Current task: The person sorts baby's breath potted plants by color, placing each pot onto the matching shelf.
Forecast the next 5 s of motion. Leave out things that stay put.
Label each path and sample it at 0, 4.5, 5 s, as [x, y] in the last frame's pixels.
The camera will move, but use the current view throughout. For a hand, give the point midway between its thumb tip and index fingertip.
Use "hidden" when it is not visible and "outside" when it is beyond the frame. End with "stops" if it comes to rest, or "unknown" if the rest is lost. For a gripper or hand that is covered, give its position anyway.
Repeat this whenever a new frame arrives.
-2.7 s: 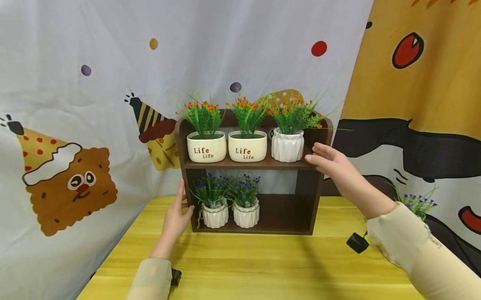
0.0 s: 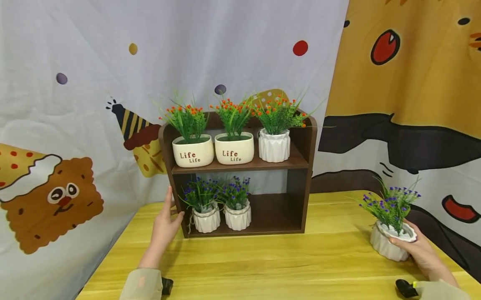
white ribbed pot with purple flowers: [393, 232] [313, 223] [302, 227]
right hand: [401, 226] [322, 216] unknown

